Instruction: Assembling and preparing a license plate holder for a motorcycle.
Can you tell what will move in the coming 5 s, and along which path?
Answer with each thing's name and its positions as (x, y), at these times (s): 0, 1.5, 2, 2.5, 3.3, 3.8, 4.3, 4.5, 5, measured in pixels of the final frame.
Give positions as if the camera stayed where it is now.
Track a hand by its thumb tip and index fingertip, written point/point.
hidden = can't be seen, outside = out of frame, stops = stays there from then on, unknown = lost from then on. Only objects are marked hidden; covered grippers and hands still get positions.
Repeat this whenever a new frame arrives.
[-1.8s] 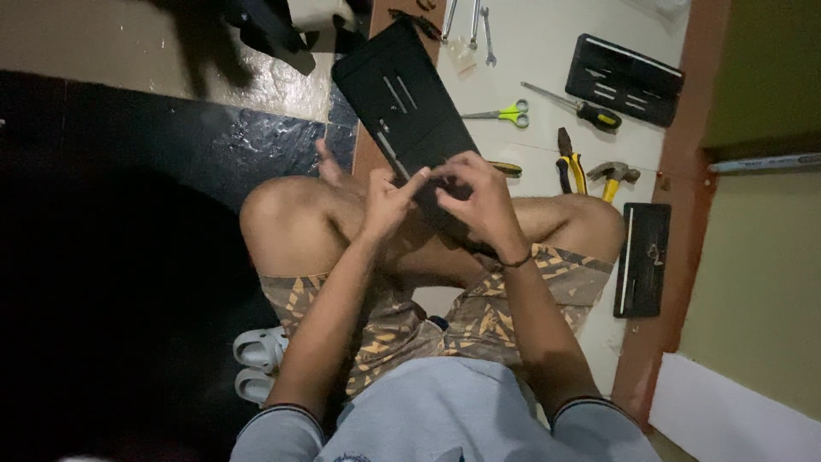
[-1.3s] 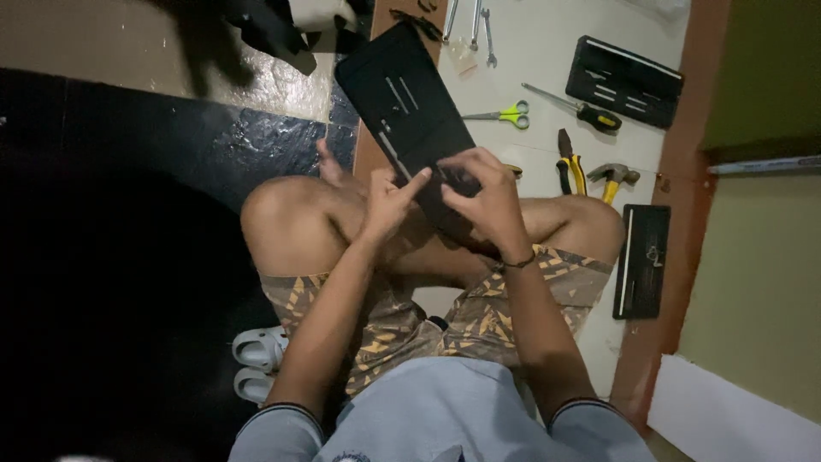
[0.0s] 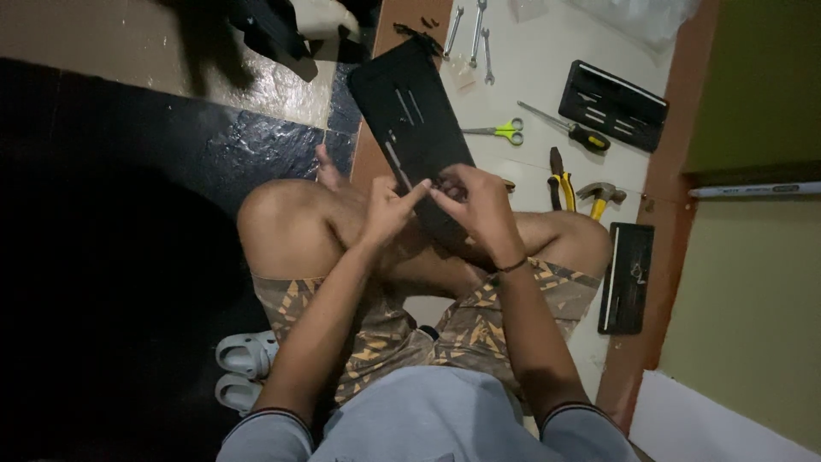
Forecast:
black license plate holder: (421, 145) (363, 125) (363, 150) (382, 155) (396, 169) (310, 165) (303, 191) (307, 192) (376, 225)
left hand: (428, 184)/(422, 198) (381, 165)/(383, 163) (364, 179)/(371, 181) (382, 184)/(389, 195) (394, 196)/(400, 202) (314, 195)/(316, 188) (305, 229)/(315, 229) (309, 229)/(317, 232) (365, 259)/(371, 263)
right hand: (432, 192)/(439, 175) (455, 174)/(461, 171) (457, 161)/(460, 154) (400, 209)/(404, 194) (405, 223)/(407, 202) (431, 166)/(430, 153) (411, 171)/(411, 162) (412, 178)/(411, 167) (430, 190)/(427, 171)

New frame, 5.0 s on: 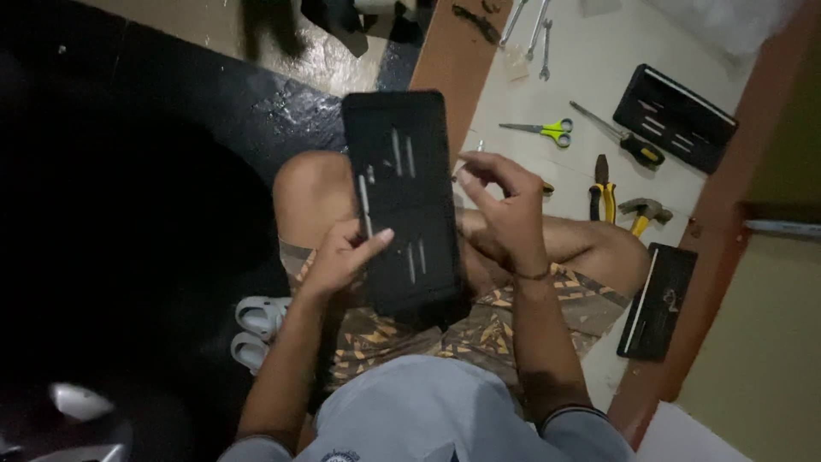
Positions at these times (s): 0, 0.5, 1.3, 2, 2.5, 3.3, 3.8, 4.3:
black license plate holder: (403, 205) (375, 208) (379, 202) (394, 212) (453, 239) (470, 257) (459, 245) (453, 209)
left hand: (386, 238)/(392, 242) (363, 239)/(366, 244) (364, 234)/(369, 239) (373, 244)/(366, 254) (436, 263)/(429, 270) (458, 287)/(457, 225) (459, 233)/(453, 216) (449, 187)/(450, 181)
right hand: (462, 175)/(462, 156) (455, 165)/(445, 149) (443, 144)/(447, 156) (459, 134)/(460, 121) (458, 215)/(460, 202) (483, 241)/(484, 230) (470, 232)/(478, 217) (463, 187)/(470, 172)

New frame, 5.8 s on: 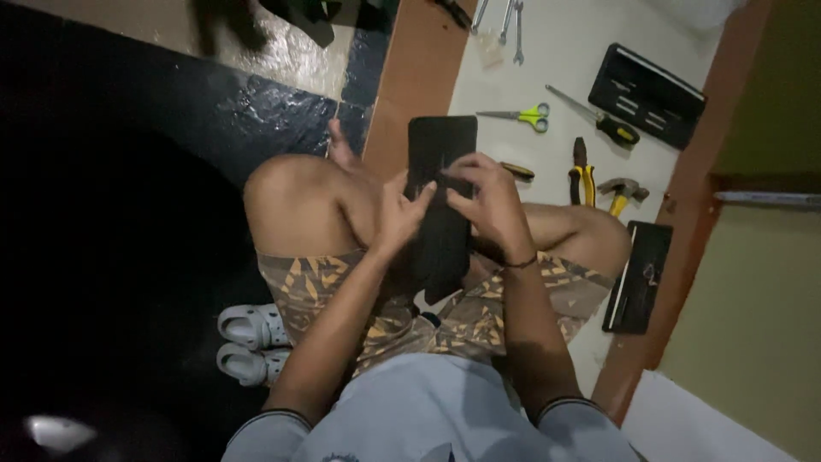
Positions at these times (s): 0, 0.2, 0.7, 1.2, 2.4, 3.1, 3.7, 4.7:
left hand: (433, 184)/(432, 174) (436, 184)/(430, 183) (432, 184)/(429, 179) (424, 183)/(418, 182) (438, 188)/(434, 184) (425, 173)/(436, 194) (427, 172)/(428, 199) (426, 174)/(434, 191)
right hand: (452, 194)/(453, 171) (441, 181)/(450, 163) (542, 166)/(541, 159) (659, 115)/(638, 106) (457, 187)/(457, 161) (445, 192)/(449, 172) stops

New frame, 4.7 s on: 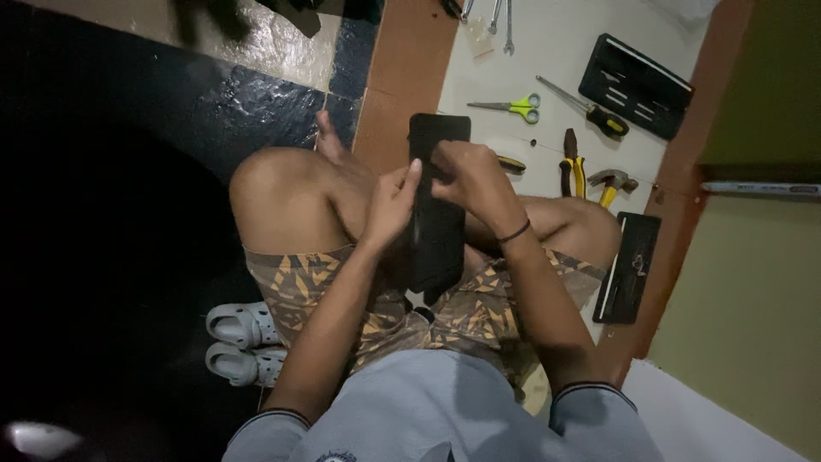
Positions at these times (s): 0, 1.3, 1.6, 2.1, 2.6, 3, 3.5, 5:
black license plate holder: (437, 203) (439, 203) (438, 203) (438, 204) (433, 195) (315, 181) stops
left hand: (417, 163)/(425, 182) (419, 162)/(428, 184) (418, 164)/(420, 183) (418, 163)/(422, 182) (393, 158)/(399, 188) (249, 130)/(272, 177) (258, 133)/(273, 180) (254, 140)/(274, 183)
right hand: (433, 181)/(444, 159) (435, 183)/(441, 163) (435, 186)/(444, 164) (434, 181)/(437, 160) (471, 154)/(481, 135) (417, 114)/(421, 104) (508, 100)/(511, 85) (398, 116)/(397, 108)

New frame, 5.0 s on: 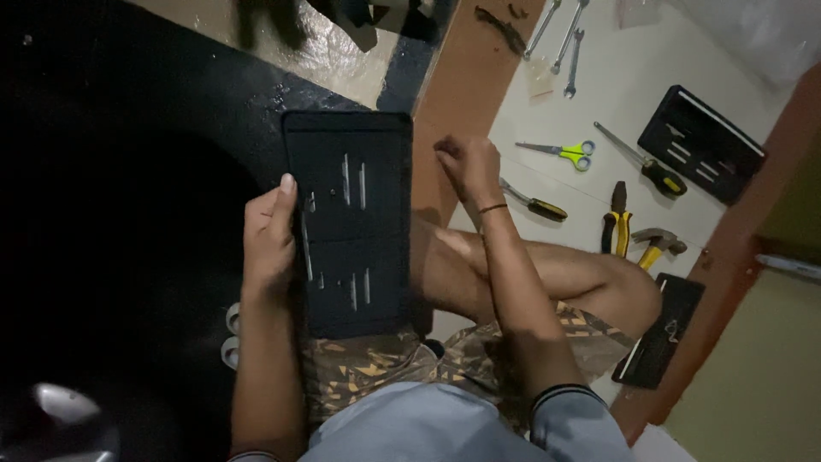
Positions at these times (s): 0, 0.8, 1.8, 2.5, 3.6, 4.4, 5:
black license plate holder: (351, 228) (349, 225) (346, 223) (343, 226) (345, 224) (443, 216) (448, 216)
left hand: (291, 181)/(305, 224) (289, 177)/(315, 213) (289, 177)/(302, 221) (285, 181)/(303, 222) (289, 181)/(305, 221) (363, 204)/(414, 178) (338, 210)/(411, 191)
right hand: (439, 153)/(439, 144) (450, 172)/(451, 157) (464, 197)/(467, 188) (447, 170)/(455, 162) (457, 162)/(460, 158) (466, 351)/(473, 323) (396, 276)/(392, 275)

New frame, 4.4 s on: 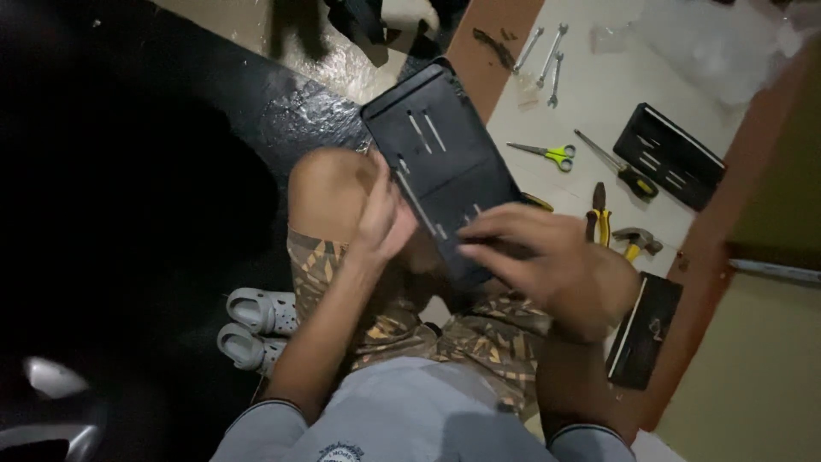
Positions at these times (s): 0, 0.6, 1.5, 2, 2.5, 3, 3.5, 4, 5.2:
black license plate holder: (446, 175) (451, 174) (311, 123) (289, 131) (302, 129) (313, 133) (397, 155) (479, 201) (471, 190)
black rubber washer: hidden hidden (287, 188) (272, 193) (283, 189) (293, 191) (366, 207) hidden hidden
left hand: (379, 158)/(423, 142) (356, 165)/(419, 154) (182, 173)/(272, 108) (183, 180)/(233, 120) (201, 177)/(245, 115) (209, 173)/(260, 120) (290, 182)/(382, 150) (365, 202)/(449, 194) (359, 199)/(443, 196)
right hand: (468, 252)/(475, 228) (406, 215)/(402, 214) (470, 152)/(477, 137) (443, 147)/(445, 140) (445, 143)/(445, 139) (446, 147)/(448, 142) (493, 177)/(495, 162) (413, 279)/(402, 266) (411, 278)/(407, 271)

